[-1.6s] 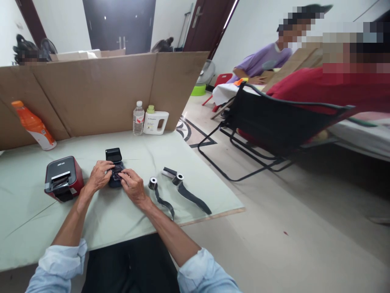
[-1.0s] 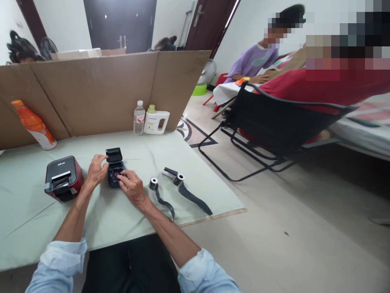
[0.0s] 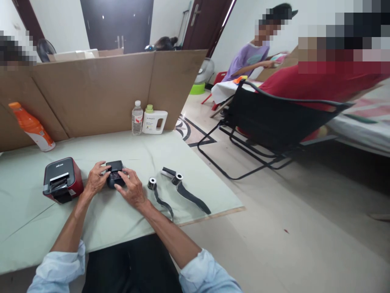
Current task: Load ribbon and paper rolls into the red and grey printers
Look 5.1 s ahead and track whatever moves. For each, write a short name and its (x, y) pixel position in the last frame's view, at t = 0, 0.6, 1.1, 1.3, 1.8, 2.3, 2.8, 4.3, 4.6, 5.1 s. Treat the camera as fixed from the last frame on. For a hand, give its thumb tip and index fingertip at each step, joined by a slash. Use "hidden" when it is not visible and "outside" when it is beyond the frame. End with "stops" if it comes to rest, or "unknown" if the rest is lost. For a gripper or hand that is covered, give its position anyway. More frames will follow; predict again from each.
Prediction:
small dark grey printer: (115, 173) (115, 174) (115, 175) (115, 175) (115, 173) (116, 171) (146, 155) (144, 162) stops
red and black printer: (62, 180) (62, 180) (62, 180) (62, 180) (62, 180) (62, 180) (62, 180) (60, 182) (68, 182) (112, 179)
left hand: (109, 172)/(112, 167) (114, 183)/(112, 170) (115, 186)/(111, 170) (114, 187)/(109, 168) (114, 186)/(109, 165) (115, 183)/(114, 157) (144, 170)/(145, 145) (55, 190)/(57, 183) (65, 190)/(65, 182) (112, 192)/(106, 175)
right hand: (116, 183)/(117, 172) (116, 183)/(120, 169) (118, 182)/(120, 167) (118, 181)/(120, 166) (117, 180)/(121, 166) (116, 179)/(118, 169) (112, 192)/(114, 192) (70, 202)/(67, 177) (76, 200)/(73, 178) (120, 198)/(121, 175)

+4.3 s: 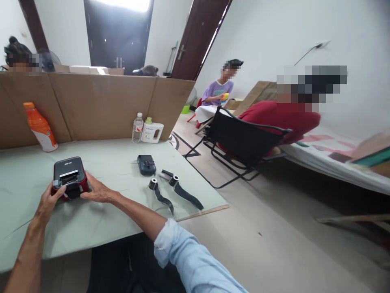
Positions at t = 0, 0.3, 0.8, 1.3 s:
red and black printer: (69, 177) (78, 177) (121, 176) (122, 179)
left hand: (66, 184)/(64, 179) (77, 184)/(74, 178) (123, 186)/(115, 173) (125, 191)/(116, 178)
right hand: (79, 197)/(77, 173) (86, 194)/(84, 173) (128, 194)/(129, 173) (130, 195)/(130, 175)

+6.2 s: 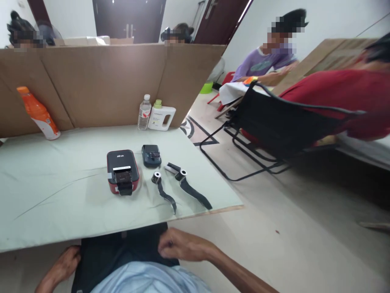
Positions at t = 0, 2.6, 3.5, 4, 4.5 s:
left hand: (87, 252)/(85, 254) (103, 231)/(106, 203) (111, 184)/(113, 175) (113, 189)/(112, 177) (112, 188)/(112, 179)
right hand: (163, 253)/(161, 255) (138, 179)/(135, 165) (136, 179)/(133, 165) (132, 187)/(133, 166) (123, 197)/(133, 166)

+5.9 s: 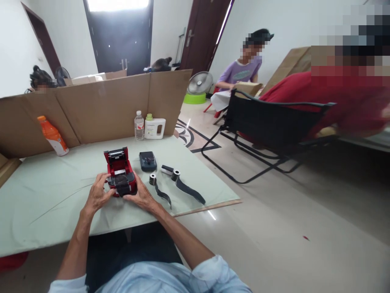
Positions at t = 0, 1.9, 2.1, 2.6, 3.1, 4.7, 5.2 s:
white roll with black strip: (121, 174) hidden (121, 175) (120, 176) (120, 168) (113, 163) (121, 148)
right hand: (123, 198)/(131, 170) (124, 198)/(132, 170) (126, 197)/(133, 170) (128, 194)/(122, 170) (123, 168)/(122, 169) (114, 163)/(114, 164) (127, 142)/(128, 141)

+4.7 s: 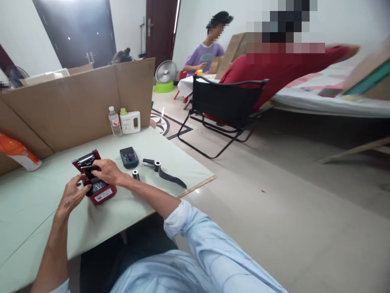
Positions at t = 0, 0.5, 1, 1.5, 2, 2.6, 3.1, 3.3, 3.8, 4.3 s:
small roll with narrow black strip: (136, 175) (136, 175) (136, 175) (136, 175) hidden hidden (135, 174) (134, 173) (126, 173) (109, 181)
white roll with black strip: (91, 172) (94, 156) (144, 164) (150, 172) (144, 171) (144, 171) (146, 175) stops
left hand: (90, 184)/(89, 178) (99, 170)/(99, 166) (136, 163)/(142, 162) (140, 171)/(148, 169) (140, 172)/(146, 167) (143, 174)/(145, 168) (128, 171)/(135, 164) (132, 175)/(139, 168) (122, 174)/(131, 171) (104, 183)/(110, 175)
right hand: (92, 172)/(92, 173) (98, 148)/(99, 147) (156, 173)/(154, 170) (158, 185)/(161, 179) (163, 182)/(160, 181) (162, 170)/(162, 173) (165, 170)/(164, 172) (158, 174)/(156, 176) (146, 193)/(148, 189) (126, 201)/(121, 178)

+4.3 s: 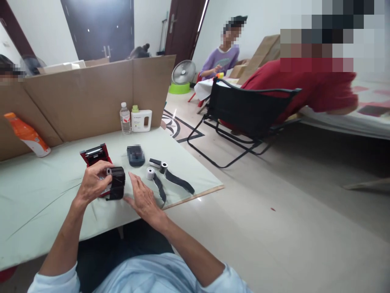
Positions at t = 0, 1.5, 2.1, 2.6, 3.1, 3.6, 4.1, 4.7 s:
red and black printer: (99, 163) (99, 163) (99, 163) (99, 163) (99, 175) stops
small roll with narrow black strip: (115, 174) (102, 179) (102, 179) (102, 180) (99, 182) hidden hidden hidden
left hand: (110, 175)/(116, 169) (95, 175)/(98, 170) (95, 176)/(101, 173) (92, 173)/(97, 170) (87, 164)/(85, 152) (95, 188)/(93, 171) (96, 192)/(94, 176) (100, 192)/(95, 176)
right hand: (128, 196)/(126, 173) (112, 180)/(104, 179) (112, 177)/(104, 177) (112, 178)/(102, 177) (108, 187)/(102, 188) (109, 193)/(103, 194) (106, 194)/(104, 177) (113, 193)/(109, 170)

